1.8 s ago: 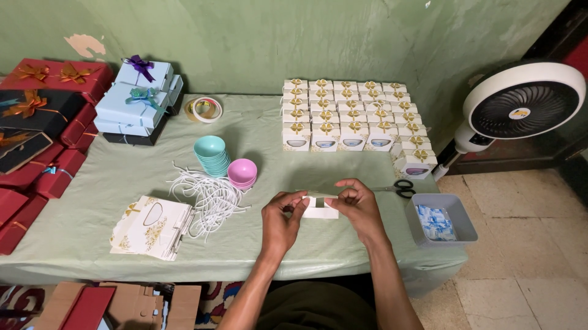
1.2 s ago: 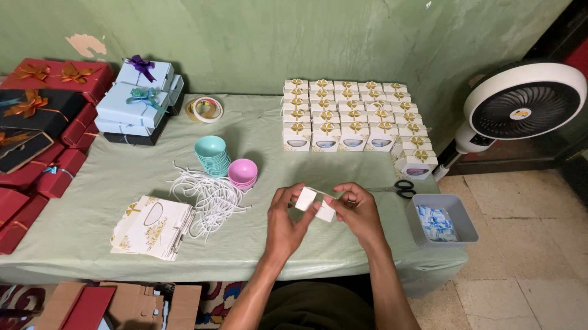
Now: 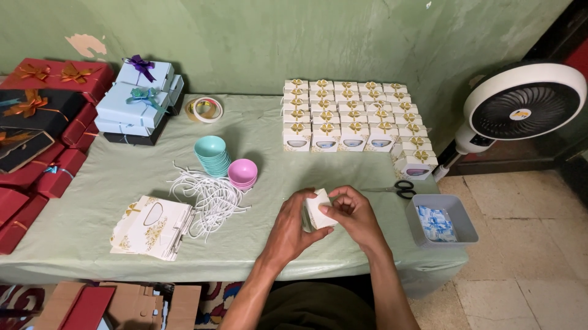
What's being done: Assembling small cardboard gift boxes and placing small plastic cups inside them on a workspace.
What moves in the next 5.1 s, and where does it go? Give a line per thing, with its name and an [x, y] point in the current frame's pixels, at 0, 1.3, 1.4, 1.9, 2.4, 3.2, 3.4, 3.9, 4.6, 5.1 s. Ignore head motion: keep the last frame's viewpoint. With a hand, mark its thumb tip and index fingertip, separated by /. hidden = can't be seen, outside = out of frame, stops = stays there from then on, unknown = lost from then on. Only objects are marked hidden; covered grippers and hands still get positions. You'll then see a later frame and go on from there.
left hand: [330, 232]/[315, 196] [331, 236]/[320, 202] [331, 235]/[321, 202] [331, 235]/[321, 200] [334, 235]/[325, 207] [335, 236]/[324, 208] [335, 236]/[323, 208] stops

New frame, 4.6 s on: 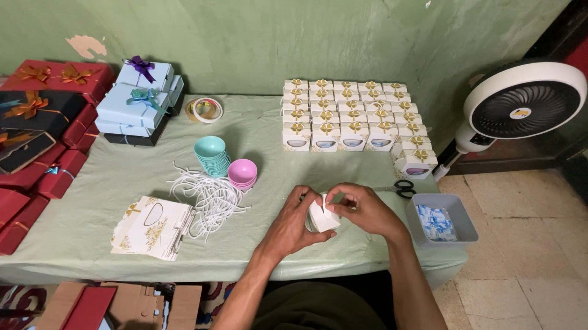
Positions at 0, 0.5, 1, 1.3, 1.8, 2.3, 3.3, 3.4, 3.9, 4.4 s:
white and gold cardboard gift box: [322, 215] [323, 215] [325, 214] [325, 214] [328, 215] [330, 215] [330, 215] [330, 215] [324, 206] [322, 201]
right hand: [328, 207]/[325, 197] [328, 211]/[324, 195] [331, 202]/[326, 197] [331, 202]/[326, 196] [330, 204]/[329, 199] [332, 205]/[331, 197] [331, 205]/[330, 193] [332, 205]/[332, 192] stops

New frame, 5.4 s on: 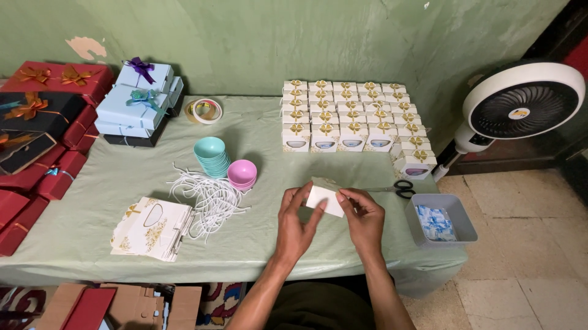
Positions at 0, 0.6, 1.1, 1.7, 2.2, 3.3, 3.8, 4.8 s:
left hand: [327, 204]/[311, 184] [306, 198]/[309, 189] [306, 201]/[310, 192] [305, 216]/[307, 211] [311, 223]/[309, 218] [310, 216]/[297, 207] [305, 220]/[297, 207] [244, 218]/[239, 218]
right hand: [337, 195]/[339, 188] [336, 195]/[339, 189] [337, 196]/[345, 191] [323, 213]/[330, 204] [322, 226]/[323, 210] [326, 216]/[337, 208] [324, 219]/[337, 210] [248, 212]/[244, 201]

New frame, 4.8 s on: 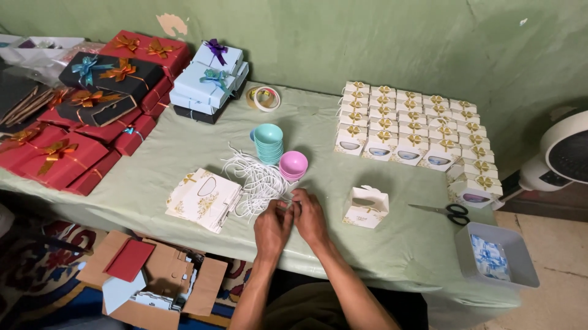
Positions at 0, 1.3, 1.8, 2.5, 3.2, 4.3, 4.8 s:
white cord: hidden [305, 227] [315, 228] [318, 228] [362, 251] [399, 261] [395, 262]
left hand: [292, 208]/[286, 207] [274, 193]/[283, 195] [270, 192]/[278, 192] [278, 189]/[283, 194] [373, 224]/[376, 221] [400, 203]/[386, 203] [384, 214]/[375, 217]
right hand: [294, 203]/[292, 192] [324, 249]/[328, 242] [350, 259]/[351, 252] [364, 260]/[366, 254] [365, 244]/[378, 235] [412, 224]/[418, 221] [401, 222]/[409, 216]

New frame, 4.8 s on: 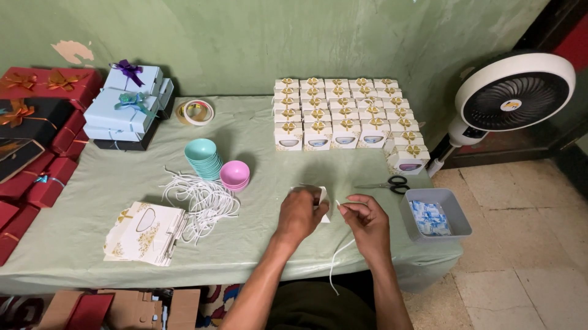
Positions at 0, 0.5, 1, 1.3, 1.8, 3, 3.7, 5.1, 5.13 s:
white and gold cardboard gift box: [318, 202] [318, 207] [318, 209] [319, 209] [317, 208] [319, 212] [324, 210] [313, 217] [313, 217]
white cord: [344, 248] [342, 247] [342, 248] [343, 248] [343, 246] [341, 247] [349, 243] [326, 198] [325, 199]
left hand: [326, 204]/[319, 209] [326, 216]/[327, 203] [326, 216]/[329, 206] [321, 211]/[323, 210] [319, 211]/[317, 215] [314, 211]/[323, 210] [315, 208]/[319, 201] [319, 195]/[315, 190] [319, 195]/[315, 190]
right hand: [342, 209]/[348, 200] [333, 213]/[338, 193] [332, 215]/[334, 191] [332, 216]/[333, 193] [331, 213]/[333, 193] [330, 213]/[334, 200] [335, 208]/[338, 198] [324, 202]/[324, 190] [324, 202]/[324, 191]

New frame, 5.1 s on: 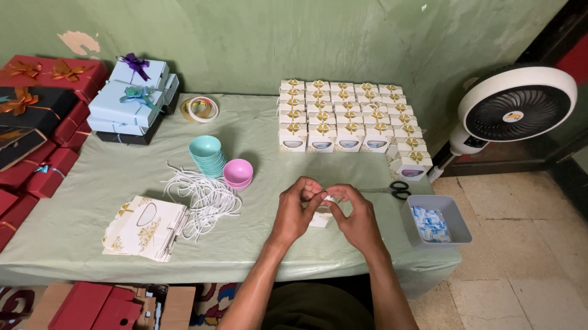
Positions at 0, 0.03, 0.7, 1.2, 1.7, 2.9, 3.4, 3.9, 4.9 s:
white cord: [330, 199] [330, 199] [329, 209] [326, 203] [320, 203] [324, 201] [326, 203] [324, 204] [329, 214]
right hand: [328, 203]/[329, 191] [328, 203]/[328, 192] [335, 201]/[335, 197] [331, 205]/[328, 199] [326, 210]/[325, 201] [329, 203]/[325, 199] [321, 211]/[328, 201] [326, 208]/[326, 202] [330, 208]/[323, 202]

